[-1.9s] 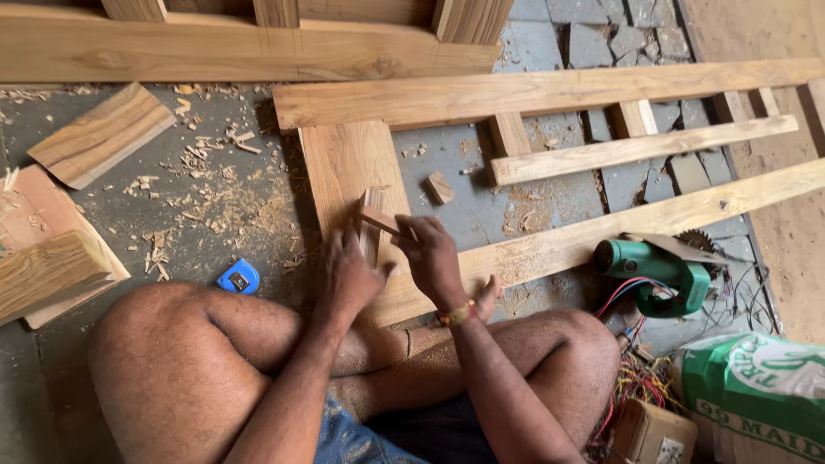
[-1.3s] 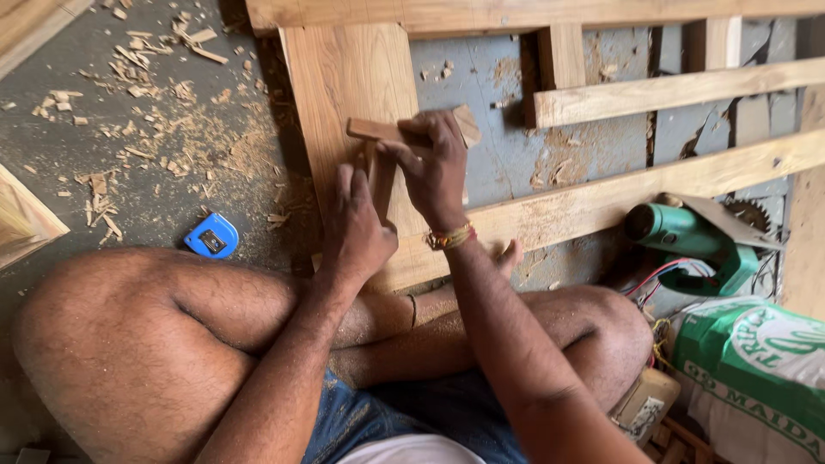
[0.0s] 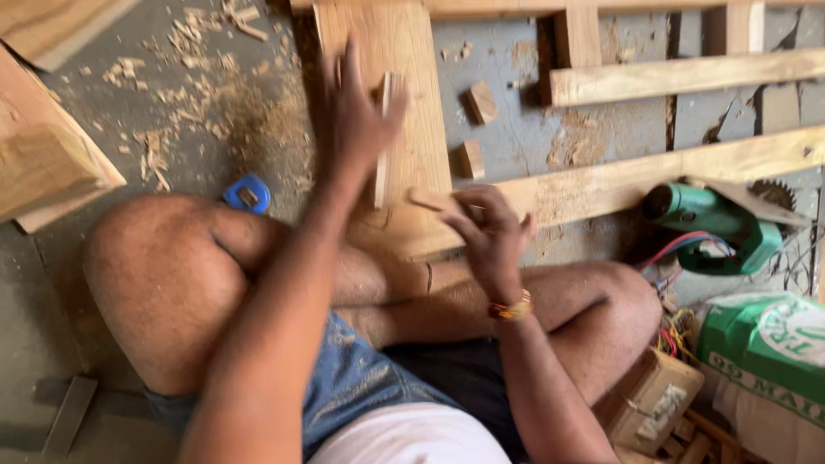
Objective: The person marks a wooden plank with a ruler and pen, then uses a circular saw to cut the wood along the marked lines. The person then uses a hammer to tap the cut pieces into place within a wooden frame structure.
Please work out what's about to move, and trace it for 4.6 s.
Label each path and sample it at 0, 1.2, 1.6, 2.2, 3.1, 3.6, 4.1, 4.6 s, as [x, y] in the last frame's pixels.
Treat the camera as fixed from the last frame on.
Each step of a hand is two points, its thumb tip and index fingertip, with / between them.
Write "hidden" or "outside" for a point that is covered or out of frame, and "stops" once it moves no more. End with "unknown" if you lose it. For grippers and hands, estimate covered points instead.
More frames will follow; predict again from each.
wooden marking gauge: [454, 210] [390, 172] [397, 171] [511, 190] [441, 142] [404, 41] outside [397, 196]
short wooden block with a dark end: [387, 139] hidden hidden hidden [387, 157] [388, 119] [392, 142] [381, 146]
right hand: [443, 213]/[454, 198] [362, 198]/[399, 174] [372, 182]/[404, 164] [498, 191]/[521, 184] [437, 147]/[446, 133] [380, 54]/[410, 40] [412, 13]/[433, 3] [388, 205]/[403, 185]

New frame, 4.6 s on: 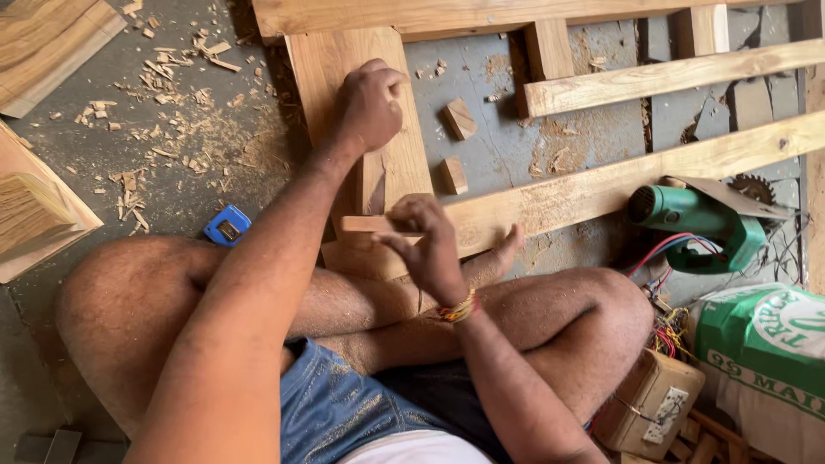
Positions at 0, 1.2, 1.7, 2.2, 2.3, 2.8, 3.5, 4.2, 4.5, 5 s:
wooden marking gauge: [389, 226] [382, 197] [386, 201] [500, 185] [513, 197] [585, 217] [567, 213] [572, 229] [594, 225] [580, 222]
short wooden block with a dark end: [374, 168] hidden [385, 170] [347, 158] [350, 156] [280, 115] [112, 126] stops
short wooden block with wavy grain: [45, 49] [45, 49] [45, 49] [45, 49] [45, 49] [45, 49] outside [366, 118] [486, 263] [444, 209]
right hand: [381, 235]/[396, 214] [363, 214]/[386, 192] [368, 211]/[398, 182] [473, 193]/[506, 184] [486, 201]/[519, 191] [554, 216]/[594, 207] [540, 222]/[572, 204] [548, 236]/[580, 231] [569, 228]/[607, 223] [558, 226]/[582, 217]

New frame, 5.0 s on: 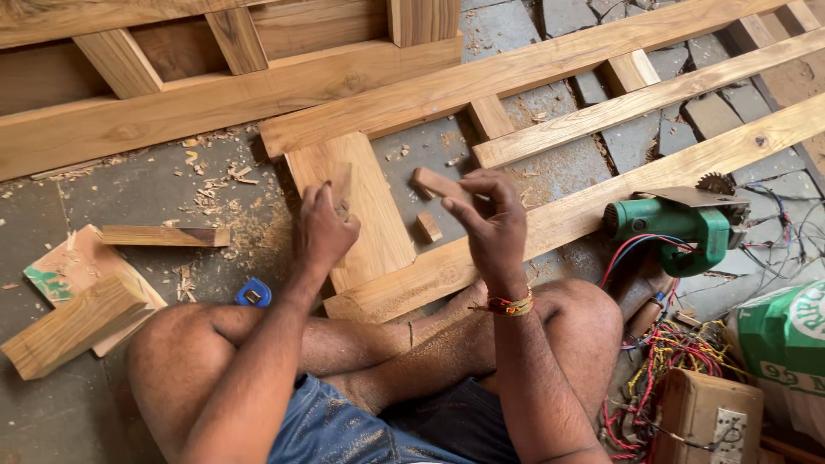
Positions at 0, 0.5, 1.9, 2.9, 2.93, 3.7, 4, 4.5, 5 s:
wooden marking gauge: [460, 195] [374, 250] [343, 216] [401, 179] [388, 183] [343, 166] [334, 148] [496, 193] [449, 188]
short wooden block with wavy grain: [340, 200] [335, 200] [347, 194] [312, 205] [313, 205] [328, 185] [328, 189] [339, 205] [349, 208]
left hand: [352, 217]/[330, 188] [370, 170]/[357, 144] [366, 134]/[368, 123] [367, 205]/[310, 183] [375, 215]/[313, 193] [368, 204]/[343, 177] [373, 207]/[327, 179] [373, 174]/[340, 142] [381, 242]/[341, 199]
right hand: [445, 202]/[461, 191] [372, 255]/[381, 245] [331, 227]/[346, 214] [392, 186]/[402, 174] [382, 188]/[391, 176] [330, 177]/[344, 159] [325, 157]/[338, 140] [483, 191]/[501, 183] [443, 200]/[456, 191]

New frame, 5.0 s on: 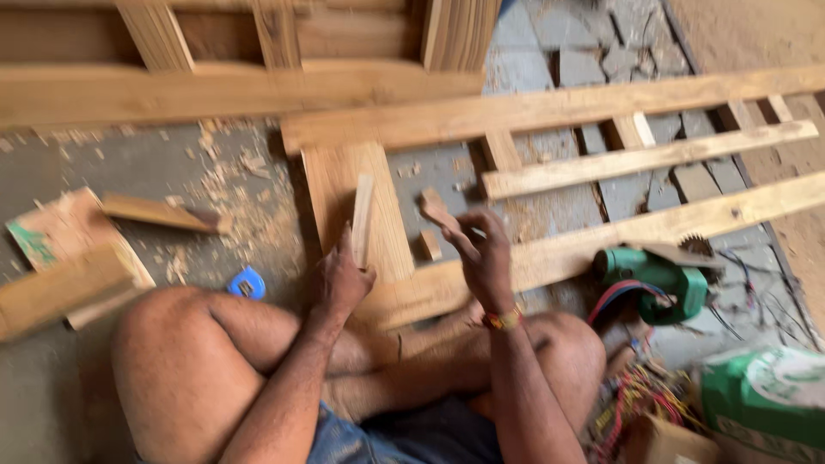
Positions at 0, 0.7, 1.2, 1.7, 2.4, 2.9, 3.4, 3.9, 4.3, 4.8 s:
wooden marking gauge: [451, 222] [366, 213] [338, 166] [332, 174] [354, 147] [376, 259] [361, 239] [351, 222] [364, 215] [422, 410]
short wooden block with wavy grain: [361, 226] [364, 235] [340, 200] [338, 208] [347, 210] [351, 212] [358, 215] [353, 212] [349, 210] [345, 191]
left hand: [375, 264]/[343, 217] [384, 240]/[376, 229] [364, 218]/[333, 185] [358, 227]/[332, 190] [368, 228]/[336, 190] [378, 174]/[363, 151] [375, 164]/[375, 161] unknown
right hand: [444, 232]/[457, 226] [363, 217]/[368, 207] [325, 177]/[343, 161] [322, 179]/[338, 158] [350, 154]/[369, 145] [371, 270]/[375, 256] [341, 250]/[354, 236] [336, 240]/[352, 225] [355, 223]/[367, 211] [449, 301]/[455, 287]

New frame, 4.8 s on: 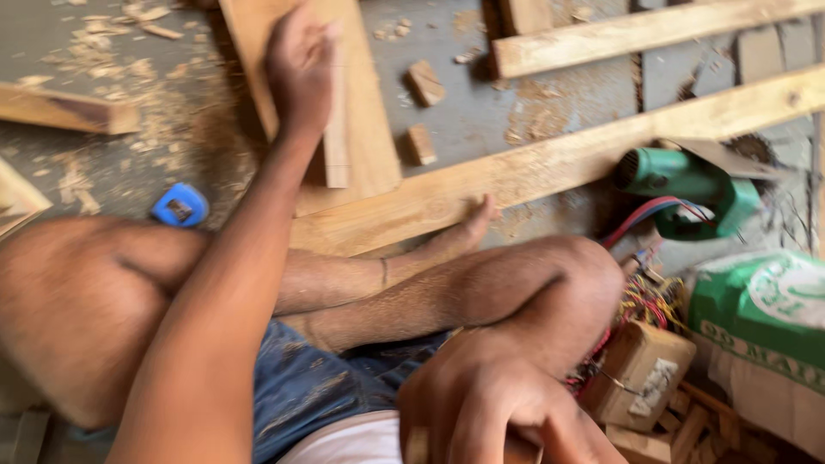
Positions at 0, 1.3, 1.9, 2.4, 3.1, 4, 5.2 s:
wooden marking gauge: [432, 445] outside [489, 290] [513, 193] [422, 147] [411, 147] [456, 79]
short wooden block with wavy grain: [335, 116] outside [76, 51] stops
short wooden block with straight grain: outside outside outside [233, 137] [391, 176] [399, 187] [391, 153]
left hand: [338, 38]/[317, 12] outside outside [248, 157]/[198, 118] [413, 184]/[410, 158] [412, 207]/[388, 163] [396, 178]/[370, 136]
right hand: [474, 300]/[484, 276] outside [530, 269]/[439, 287] [534, 192]/[490, 171] [426, 155]/[425, 136] [401, 161]/[408, 135] [438, 86]/[445, 74]

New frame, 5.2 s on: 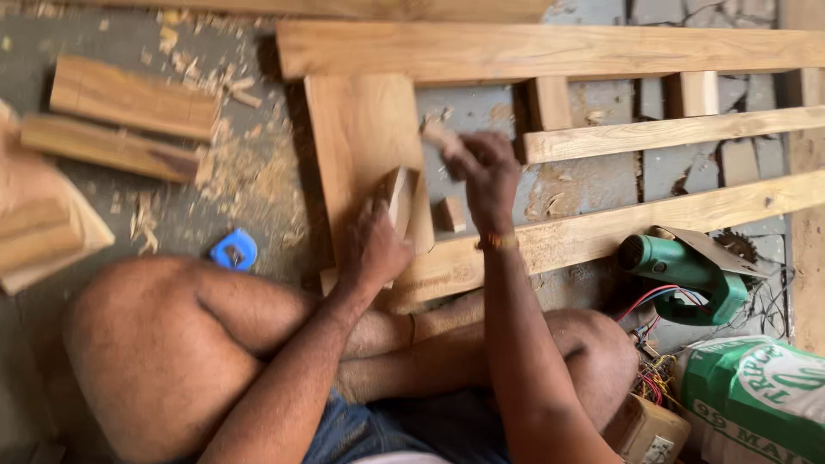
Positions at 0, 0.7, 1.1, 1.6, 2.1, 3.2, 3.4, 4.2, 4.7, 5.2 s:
wooden marking gauge: [458, 150] [466, 142] [467, 273] [395, 266] [380, 235] [494, 198] [496, 214] [406, 205] [396, 146] [408, 135]
short wooden block with straight grain: [398, 213] [424, 204] [396, 241] [385, 220] [372, 195] [373, 197] [387, 205] [379, 241] [376, 207] [371, 202]
left hand: [403, 236]/[379, 198] [427, 223]/[416, 193] [417, 211]/[387, 164] [396, 151]/[407, 143] [387, 123]/[395, 119] [384, 147]/[363, 116] [390, 150]/[381, 135] [401, 242]/[367, 213] [383, 219]/[364, 175] [382, 205]/[364, 163]
right hand: [442, 155]/[448, 145] [457, 148]/[470, 136] [461, 277]/[475, 260] [380, 276]/[390, 253] [364, 246]/[377, 222] [477, 205]/[493, 197] [482, 218]/[498, 209] [403, 212]/[411, 198] [377, 154]/[399, 143] [399, 143]/[418, 133]

